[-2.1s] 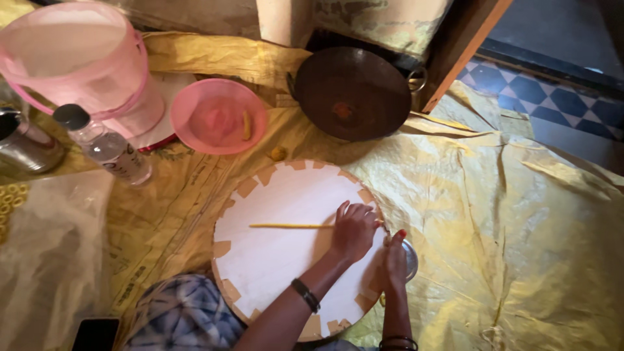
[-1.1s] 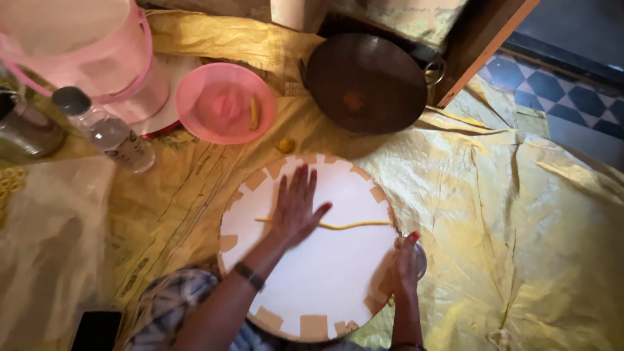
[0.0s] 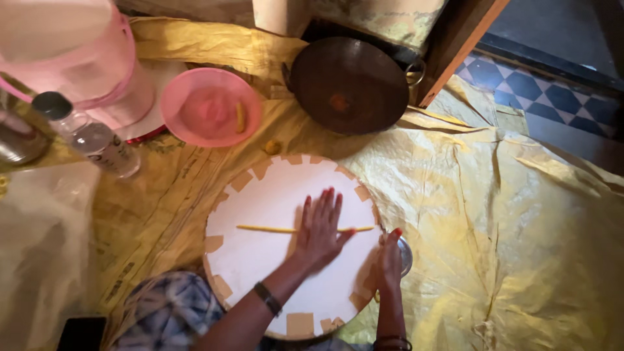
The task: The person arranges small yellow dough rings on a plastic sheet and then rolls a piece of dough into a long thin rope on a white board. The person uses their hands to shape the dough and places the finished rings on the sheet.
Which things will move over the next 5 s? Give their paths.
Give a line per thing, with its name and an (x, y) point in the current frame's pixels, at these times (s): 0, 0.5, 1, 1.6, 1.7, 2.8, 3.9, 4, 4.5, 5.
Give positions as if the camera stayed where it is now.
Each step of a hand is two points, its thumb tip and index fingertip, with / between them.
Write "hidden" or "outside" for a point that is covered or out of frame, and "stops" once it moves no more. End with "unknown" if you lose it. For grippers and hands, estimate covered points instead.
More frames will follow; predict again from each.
long yellow dough rope: (306, 231) (305, 213) (310, 243) (306, 214) (305, 223) (307, 212) (307, 214) (306, 214) (301, 219) (306, 210)
left hand: (355, 229)/(338, 192) (353, 194)/(337, 161) (342, 254)/(326, 213) (327, 186)/(309, 151) (332, 209)/(318, 171) (314, 183)/(296, 150) (296, 177)/(274, 144) (295, 181)/(275, 148) (270, 220)/(258, 192) (258, 212)/(257, 209)
right hand: (399, 231)/(375, 240) (397, 234)/(378, 244) (398, 226)/(376, 239) (403, 234)/(388, 238) (402, 231)/(384, 239) (404, 231)/(388, 240) (406, 232)/(389, 241) (406, 232)/(386, 240) (397, 218)/(378, 221) (399, 228)/(391, 227)

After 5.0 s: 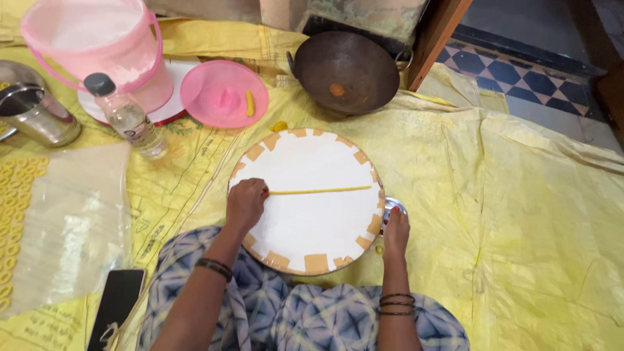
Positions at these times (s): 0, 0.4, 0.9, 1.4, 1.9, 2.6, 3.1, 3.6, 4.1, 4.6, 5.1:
long yellow dough rope: (310, 191) (311, 191) (297, 189) (293, 199) (288, 189) (289, 221) (288, 190) (289, 209) (286, 215) (286, 194) (294, 214)
left hand: (267, 193)/(265, 191) (268, 185)/(271, 182) (250, 181)/(251, 179) (337, 207)/(327, 179) (341, 168)/(324, 140) (353, 241)/(337, 206) (355, 165)/(335, 138) (358, 221)/(346, 189) (364, 219)/(352, 189) (369, 175)/(353, 146) (366, 246)/(362, 214)
right hand: (397, 206)/(389, 208) (389, 209)/(383, 213) (380, 221)/(382, 221) (383, 223)/(384, 223) (384, 223)/(379, 225) (383, 213)/(370, 217) (384, 222)/(372, 227) (380, 215)/(370, 219) (378, 218)/(366, 222) (383, 222)/(370, 230) (391, 216)/(367, 216)

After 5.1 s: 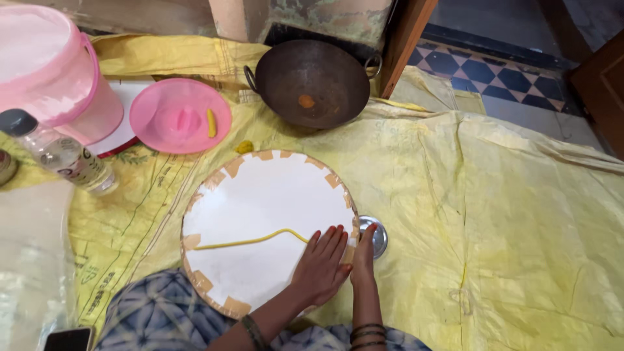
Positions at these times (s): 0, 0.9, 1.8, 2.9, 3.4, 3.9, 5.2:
long yellow dough rope: (271, 236) (274, 215) (315, 203) (335, 240) (334, 229) (330, 242) (336, 251)
left hand: (348, 264)/(343, 230) (341, 189)/(325, 161) (229, 206)/(217, 196) (234, 190)/(265, 186) (216, 194)/(247, 188) (211, 192)/(244, 188) (214, 191)/(251, 184)
right hand: (375, 226)/(351, 227) (371, 229)/(353, 232) (365, 260)/(384, 242) (265, 234)/(271, 202) (258, 208)/(264, 178) (253, 243)/(258, 211) (290, 251)/(295, 220)

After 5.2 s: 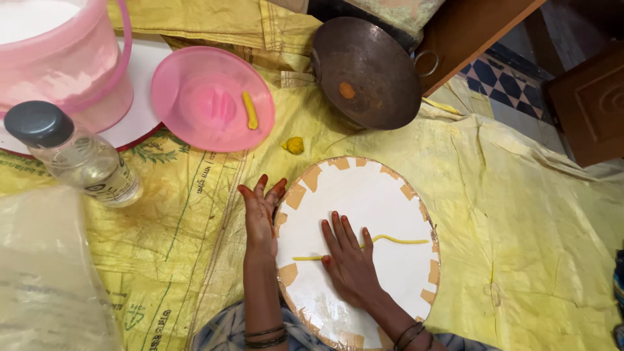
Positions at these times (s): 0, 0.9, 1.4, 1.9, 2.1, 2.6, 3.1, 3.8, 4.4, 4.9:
long yellow dough rope: (363, 247) (360, 242) (350, 214) (349, 230) (353, 247) (347, 214) (349, 246) (337, 219) (338, 260) (333, 223)
left hand: (238, 188)/(268, 175) (239, 186)/(270, 173) (237, 190)/(268, 177) (229, 188)/(261, 176) (228, 188)/(262, 176) (225, 191)/(263, 178) (221, 188)/(257, 176) (210, 192)/(248, 181) stops
right hand: (323, 251)/(325, 218) (320, 250)/(325, 215) (303, 181)/(311, 153) (279, 235)/(285, 198) (287, 268)/(291, 229) (285, 182)/(292, 152) (326, 252)/(328, 218) (334, 177)/(339, 150) (356, 250)/(357, 219) (348, 193)/(352, 166)

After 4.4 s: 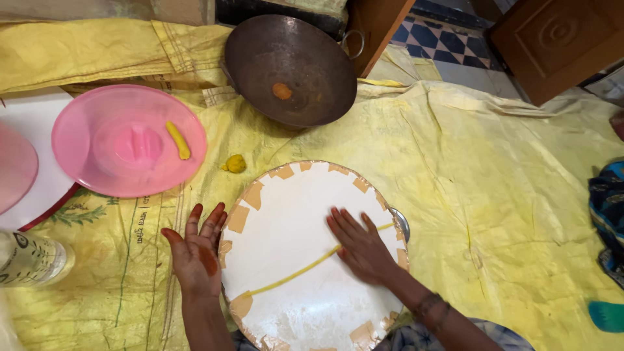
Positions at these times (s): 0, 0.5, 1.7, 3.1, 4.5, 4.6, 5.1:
long yellow dough rope: (322, 260) (309, 224) (322, 215) (336, 231) (336, 246) (336, 244) (327, 203)
left hand: (161, 231)/(204, 205) (161, 232)/(203, 206) (179, 224)/(217, 199) (200, 214)/(234, 189) (198, 215)/(234, 190) (198, 216)/(234, 190) (194, 219)/(232, 191)
right hand: (335, 248)/(329, 216) (313, 193)/(312, 164) (270, 203)/(269, 171) (280, 248)/(274, 214) (276, 284)/(270, 244) (267, 265)/(262, 225) (268, 181)/(270, 151)

